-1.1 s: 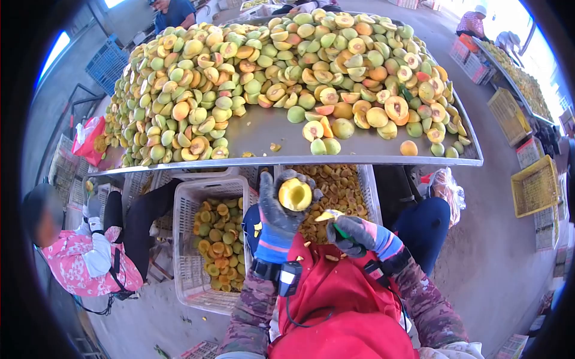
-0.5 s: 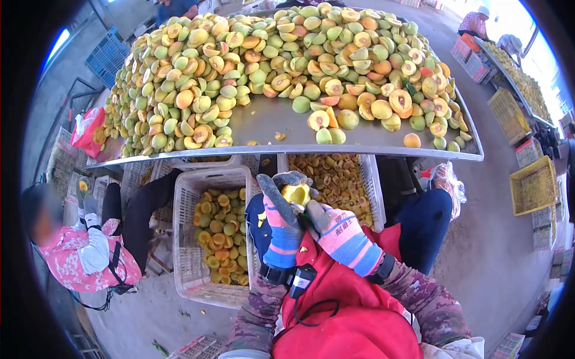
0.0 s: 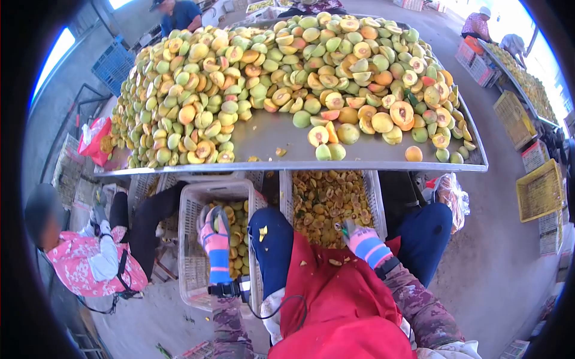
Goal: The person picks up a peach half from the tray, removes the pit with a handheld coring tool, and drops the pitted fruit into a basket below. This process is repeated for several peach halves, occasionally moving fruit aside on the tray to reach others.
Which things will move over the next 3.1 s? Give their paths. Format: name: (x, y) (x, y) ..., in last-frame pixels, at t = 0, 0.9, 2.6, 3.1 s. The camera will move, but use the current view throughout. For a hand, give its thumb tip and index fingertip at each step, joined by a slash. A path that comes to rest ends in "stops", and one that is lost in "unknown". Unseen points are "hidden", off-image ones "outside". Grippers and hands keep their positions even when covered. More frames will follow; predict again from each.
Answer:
orange-yellow peach half: (318, 136) (303, 196) (295, 207) (291, 217)
green-handled coring tool: (345, 232) (327, 200) (319, 222) (302, 237)
left hand: (220, 215)/(215, 207) (304, 189)/(300, 171) (302, 206)/(297, 190) (278, 211)/(283, 202)
right hand: (338, 234)/(342, 229) (334, 210)/(333, 204) (318, 233)/(324, 222) (306, 245)/(308, 232)

